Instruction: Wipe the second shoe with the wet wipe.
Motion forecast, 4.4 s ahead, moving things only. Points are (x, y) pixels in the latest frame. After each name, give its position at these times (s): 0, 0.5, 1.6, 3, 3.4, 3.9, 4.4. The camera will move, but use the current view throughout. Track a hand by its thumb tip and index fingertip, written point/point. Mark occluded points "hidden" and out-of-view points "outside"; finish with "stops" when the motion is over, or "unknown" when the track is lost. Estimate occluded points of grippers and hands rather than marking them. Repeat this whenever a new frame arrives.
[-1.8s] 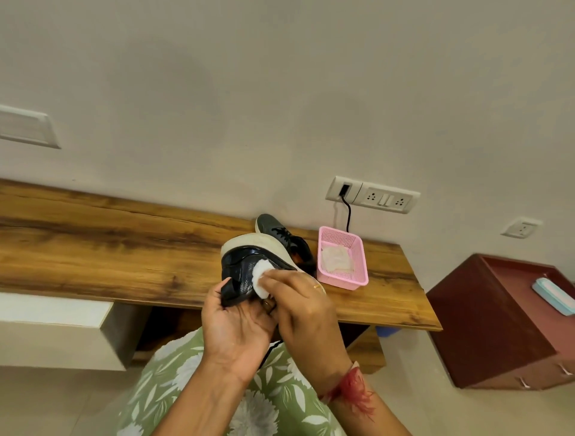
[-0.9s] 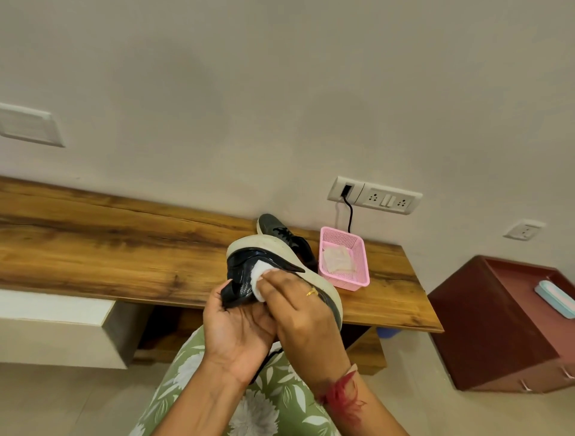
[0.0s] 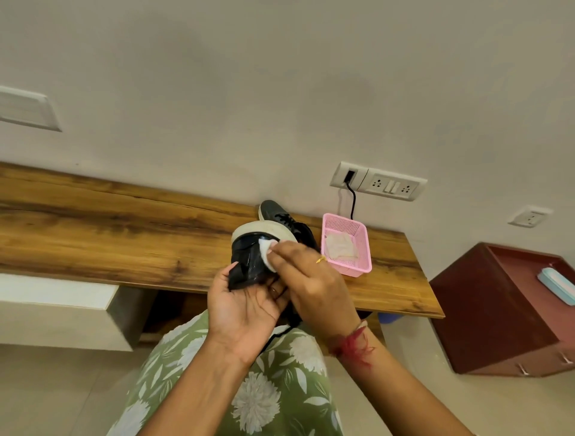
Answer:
black and grey sneaker with white sole: (261, 253) (270, 249) (264, 242) (253, 241) (254, 239) (255, 248) (294, 282)
white wet wipe: (267, 253) (246, 259) (245, 253) (252, 238) (248, 243) (289, 242) (221, 254)
left hand: (241, 262)/(273, 250) (234, 252)/(260, 242) (240, 254)/(263, 248) (235, 253)/(261, 244) (232, 254)/(261, 247) (211, 246)/(255, 235) (198, 250)/(246, 254)
right hand: (282, 263)/(272, 249) (261, 271)/(254, 256) (257, 274)/(249, 255) (263, 258)/(254, 241) (262, 264)/(254, 245) (301, 260)/(286, 237) (221, 278)/(217, 278)

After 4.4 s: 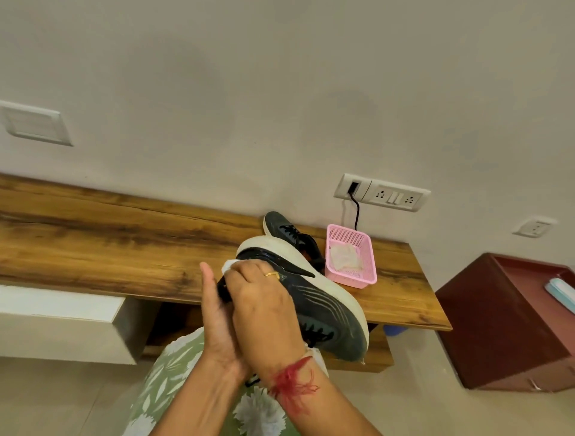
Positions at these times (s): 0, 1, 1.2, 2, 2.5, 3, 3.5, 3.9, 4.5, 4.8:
black and grey sneaker with white sole: (301, 295) (280, 272) (276, 269) (287, 266) (286, 263) (289, 266) (284, 266) (278, 263) (258, 264) (266, 270)
white wet wipe: (229, 267) (247, 281) (284, 271) (288, 272) (336, 266) (318, 268) (282, 271) (258, 273) (280, 243) (252, 279)
left hand: (207, 263)/(254, 268) (230, 272)/(260, 268) (222, 267)/(256, 251) (228, 266)/(267, 247) (229, 265)/(262, 241) (236, 264)/(270, 245) (234, 265)/(271, 251) (223, 263)/(275, 260) (228, 262)/(275, 255) (225, 272)/(271, 274)
right hand: (229, 291)/(225, 291) (261, 298)/(246, 281) (302, 299)/(286, 267) (308, 295)/(289, 273) (343, 288)/(333, 259) (323, 298)/(316, 263) (296, 303)/(277, 269) (283, 293)/(259, 267) (295, 268)/(280, 244) (252, 314)/(240, 296)

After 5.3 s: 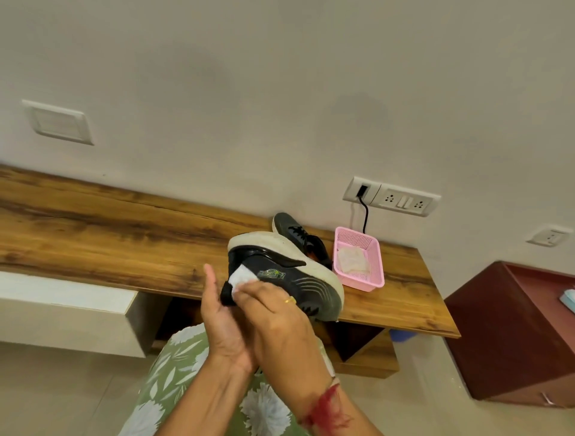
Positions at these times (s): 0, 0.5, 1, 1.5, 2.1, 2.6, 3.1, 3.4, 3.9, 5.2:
black and grey sneaker with white sole: (286, 274) (280, 265) (272, 265) (264, 261) (280, 237) (284, 251) (288, 253) (287, 254) (290, 276) (273, 253)
white wet wipe: (241, 279) (286, 261) (285, 243) (265, 259) (272, 234) (325, 270) (312, 253) (306, 250) (288, 251) (356, 246)
left hand: (214, 264)/(262, 273) (239, 260)/(278, 253) (258, 267)/(289, 259) (255, 272)/(281, 261) (257, 240)/(285, 235) (240, 238)/(270, 227) (239, 238)/(268, 226) (233, 246)/(268, 229) (214, 245)/(269, 253) (219, 253)/(250, 234)
right hand: (247, 313)/(233, 292) (299, 289)/(281, 259) (292, 273)/(274, 246) (289, 277)/(265, 258) (272, 263)/(267, 244) (330, 272)/(324, 253) (287, 276)/(298, 257) (287, 282)/(296, 262) (282, 285)/(284, 266) (356, 256)/(359, 243)

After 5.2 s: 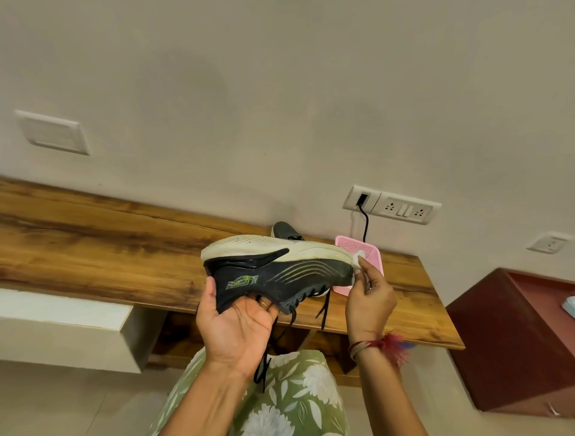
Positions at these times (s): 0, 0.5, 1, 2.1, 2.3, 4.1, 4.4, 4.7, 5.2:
black and grey sneaker with white sole: (273, 271) (265, 271) (264, 276) (258, 282) (262, 286) hidden (271, 282) (286, 290) (271, 282)
white wet wipe: (358, 260) (342, 242) (296, 245) (279, 239) (290, 256) (214, 268) (306, 244) (270, 248) (345, 287)
left hand: (217, 273)/(249, 250) (213, 276)/(249, 254) (208, 275)/(248, 262) (221, 277)/(263, 269) (208, 279)/(261, 265) unknown
right hand: (359, 271)/(361, 257) (336, 265)/(332, 242) (294, 278)/(284, 251) (296, 253)/(292, 226) (304, 264)/(295, 249) (233, 300)/(216, 287) (314, 269)/(307, 240) (275, 283)/(265, 256) (351, 316)/(343, 285)

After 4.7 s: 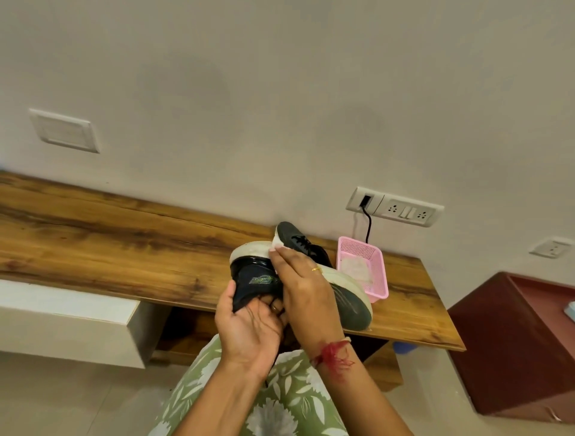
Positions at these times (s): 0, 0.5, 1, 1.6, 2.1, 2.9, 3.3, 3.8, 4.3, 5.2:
black and grey sneaker with white sole: (292, 285) (277, 277) (274, 276) (272, 288) (276, 286) (259, 288) (271, 263) (273, 259) (278, 264) (278, 289)
white wet wipe: (277, 244) (348, 284) (351, 285) (344, 270) (356, 253) (330, 271) (334, 274) (344, 213) (341, 193) (295, 246)
left hand: (235, 280)/(270, 269) (213, 275)/(246, 258) (207, 272)/(241, 256) (240, 261)/(263, 268) (279, 281)/(286, 281) (229, 268)/(248, 271) (213, 269)/(246, 271) (260, 269)/(276, 266) (243, 263)/(281, 267) (249, 273)/(284, 270)
right hand: (282, 277)/(272, 252) (354, 313)/(347, 282) (357, 309)/(353, 281) (348, 282)/(347, 265) (366, 272)/(363, 249) (340, 295)/(337, 269) (345, 291)/(335, 270) (351, 227)/(347, 207) (348, 207)/(345, 187) (300, 280)/(292, 253)

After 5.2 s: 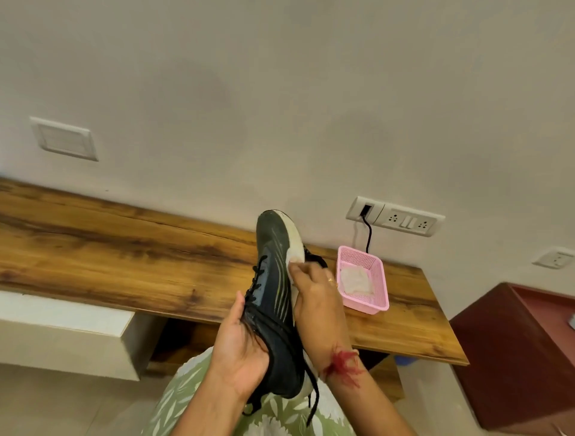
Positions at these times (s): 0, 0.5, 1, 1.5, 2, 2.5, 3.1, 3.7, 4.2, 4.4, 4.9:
black and grey sneaker with white sole: (276, 304) (282, 302) (285, 313) (268, 302) (267, 303) (272, 312) (246, 298) (237, 288) (236, 284) (230, 276) (226, 277)
white wet wipe: (294, 259) (282, 205) (292, 243) (292, 310) (300, 250) (269, 256) (301, 326) (289, 306) (291, 319) (293, 314) (286, 302)
left hand: (246, 287)/(282, 284) (250, 283)/(286, 284) (255, 294)/(291, 295) (239, 294)/(274, 291) (236, 287)/(270, 283) (242, 296)/(273, 291) (228, 298)/(255, 286) (218, 287)/(243, 274) (216, 283)/(234, 270) (212, 281)/(230, 270) (212, 282)/(224, 269)
right hand: (299, 294)/(291, 266) (297, 225)/(289, 203) (299, 294)/(293, 258) (300, 358)/(283, 320) (322, 263)/(303, 241) (289, 279)/(270, 262) (316, 390)/(299, 341) (303, 331)/(292, 305) (297, 348)/(287, 320) (305, 341)/(302, 305) (296, 322)/(293, 293)

